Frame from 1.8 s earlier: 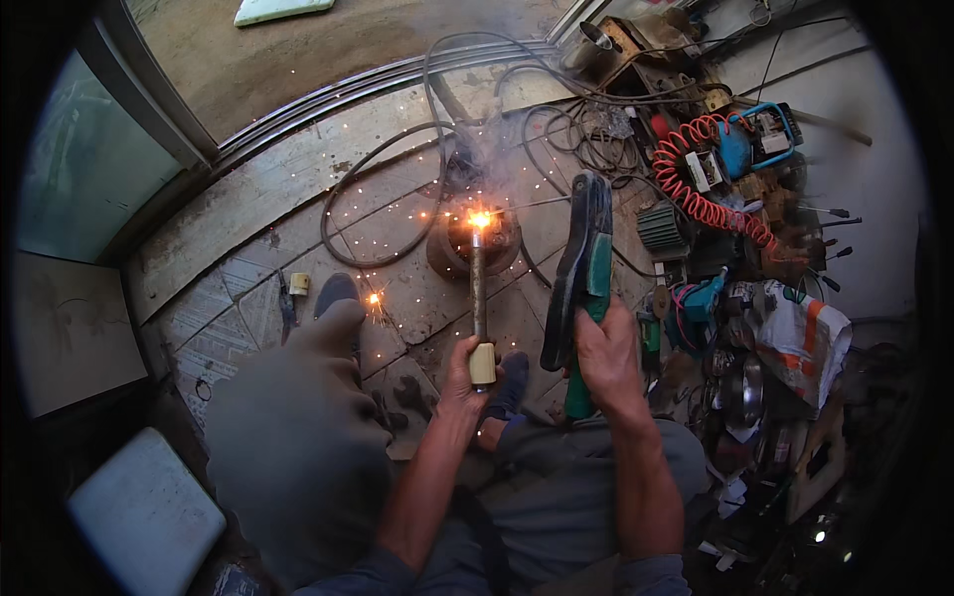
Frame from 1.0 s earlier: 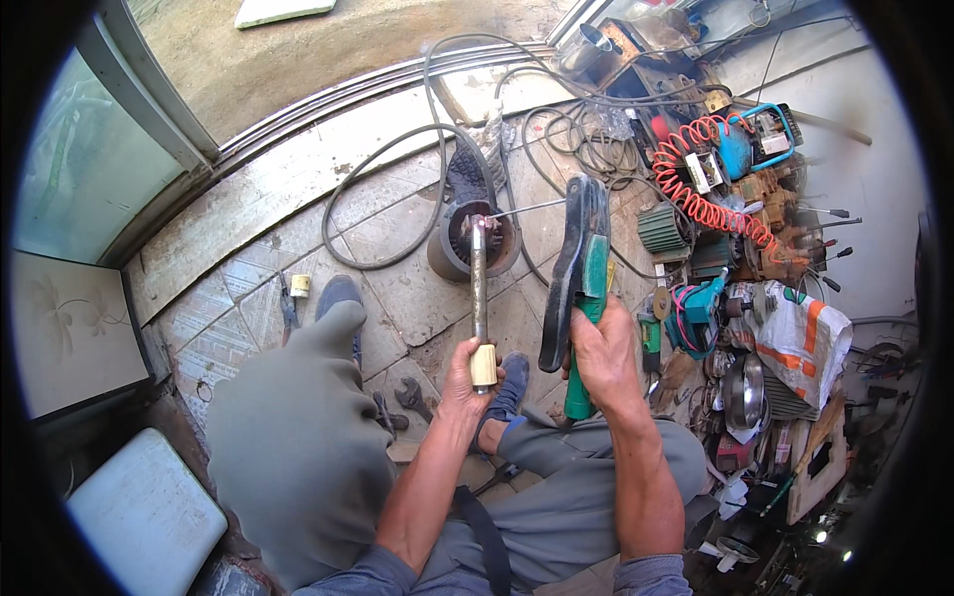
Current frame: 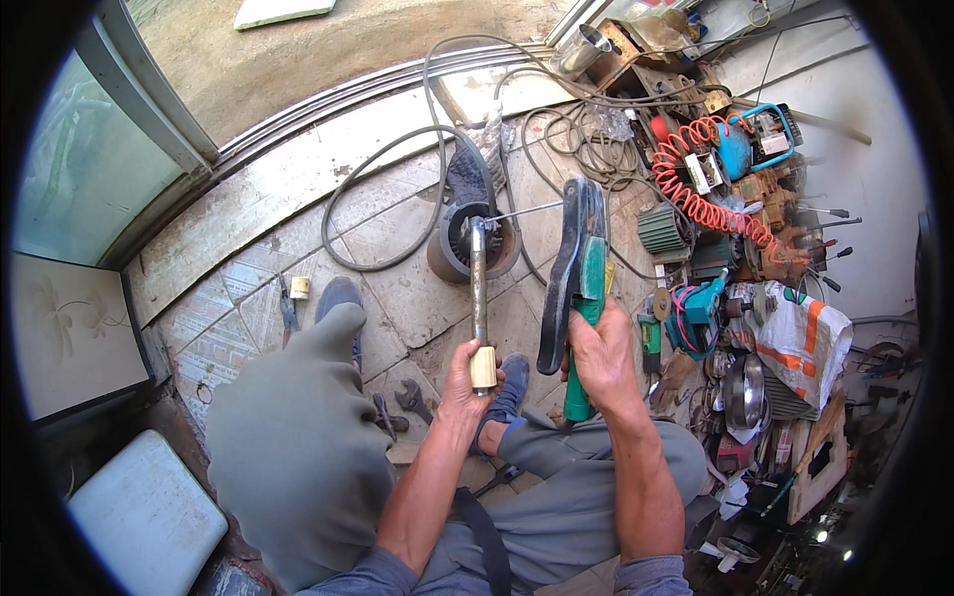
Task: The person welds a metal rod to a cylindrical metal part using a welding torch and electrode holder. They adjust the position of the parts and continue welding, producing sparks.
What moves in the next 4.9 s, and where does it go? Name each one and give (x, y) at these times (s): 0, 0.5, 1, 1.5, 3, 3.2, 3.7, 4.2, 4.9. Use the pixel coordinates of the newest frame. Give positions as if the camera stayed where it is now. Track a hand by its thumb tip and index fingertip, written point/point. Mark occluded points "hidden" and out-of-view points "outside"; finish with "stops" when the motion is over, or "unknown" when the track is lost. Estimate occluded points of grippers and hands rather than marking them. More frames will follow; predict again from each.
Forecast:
green and black electrode holder with electrode: (580, 291) (579, 290) (580, 291) (579, 290) (586, 293) (595, 297) (594, 299) stops
left hand: (472, 341)/(490, 344) (472, 340)/(489, 344) (472, 341)/(491, 345) (473, 342)/(489, 345) (474, 353)/(488, 352) stops
right hand: (566, 306)/(573, 321) (566, 306)/(572, 322) (566, 307)/(572, 321) (565, 303)/(573, 320) (576, 328)/(581, 321) (583, 334)/(580, 322) (584, 341)/(584, 326) (583, 355)/(587, 335) (579, 349)/(586, 337)

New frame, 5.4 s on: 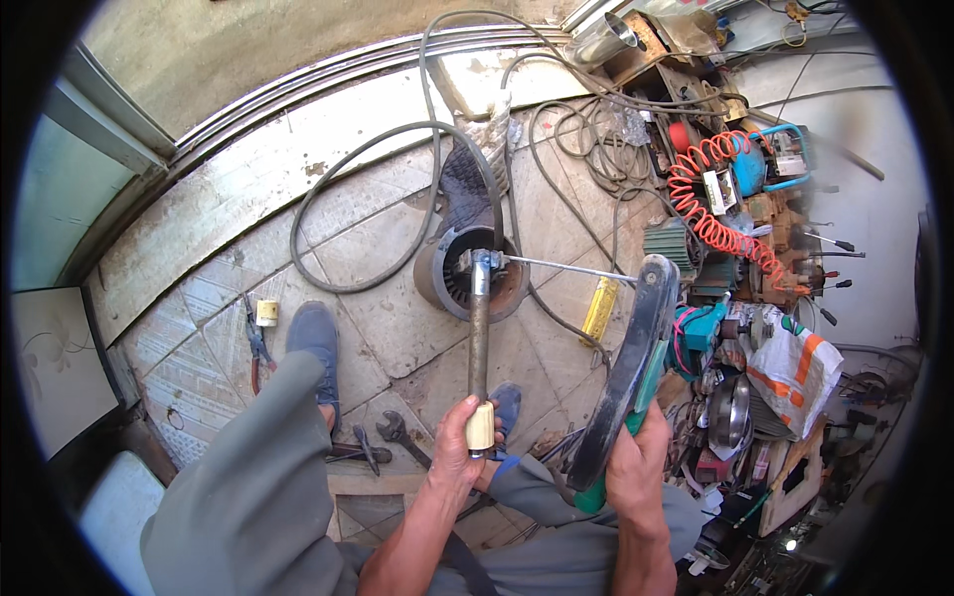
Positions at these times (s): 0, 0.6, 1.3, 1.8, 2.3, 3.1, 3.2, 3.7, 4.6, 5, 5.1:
green and black electrode holder with electrode: (632, 378) (625, 376) (626, 376) (625, 374) (636, 364) (631, 359) (632, 359) (630, 364) (606, 360) stops
metal rod with cream plastic sleeve: (480, 352) (479, 350) (480, 347) (484, 346) (483, 347) (463, 341) (458, 343) (446, 339) stops
left hand: (468, 399)/(485, 401) (467, 393)/(485, 398) (469, 392)/(486, 397) (475, 390)/(492, 396) (474, 389)/(490, 397) (450, 378)/(464, 384) (443, 378)/(457, 386) (431, 373)/(447, 381) stops
right hand: (610, 406)/(604, 398) (601, 406)/(597, 396) (599, 406)/(595, 395) (601, 401)/(596, 393) (616, 386)/(608, 385) (614, 382)/(609, 380) (616, 376)/(610, 382) (615, 382)/(609, 389) (593, 375)/(589, 383) (591, 373)/(588, 381) unknown

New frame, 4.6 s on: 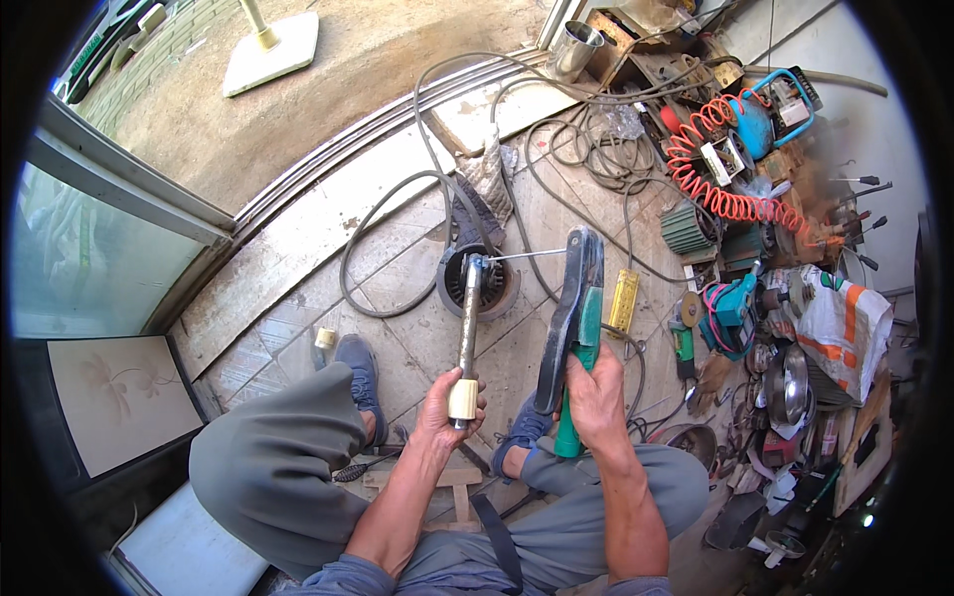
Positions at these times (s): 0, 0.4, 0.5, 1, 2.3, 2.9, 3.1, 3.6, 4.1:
green and black electrode holder with electrode: (577, 337) (575, 336) (575, 336) (574, 335) (572, 334) (564, 335) (551, 329) (600, 340) (588, 336)

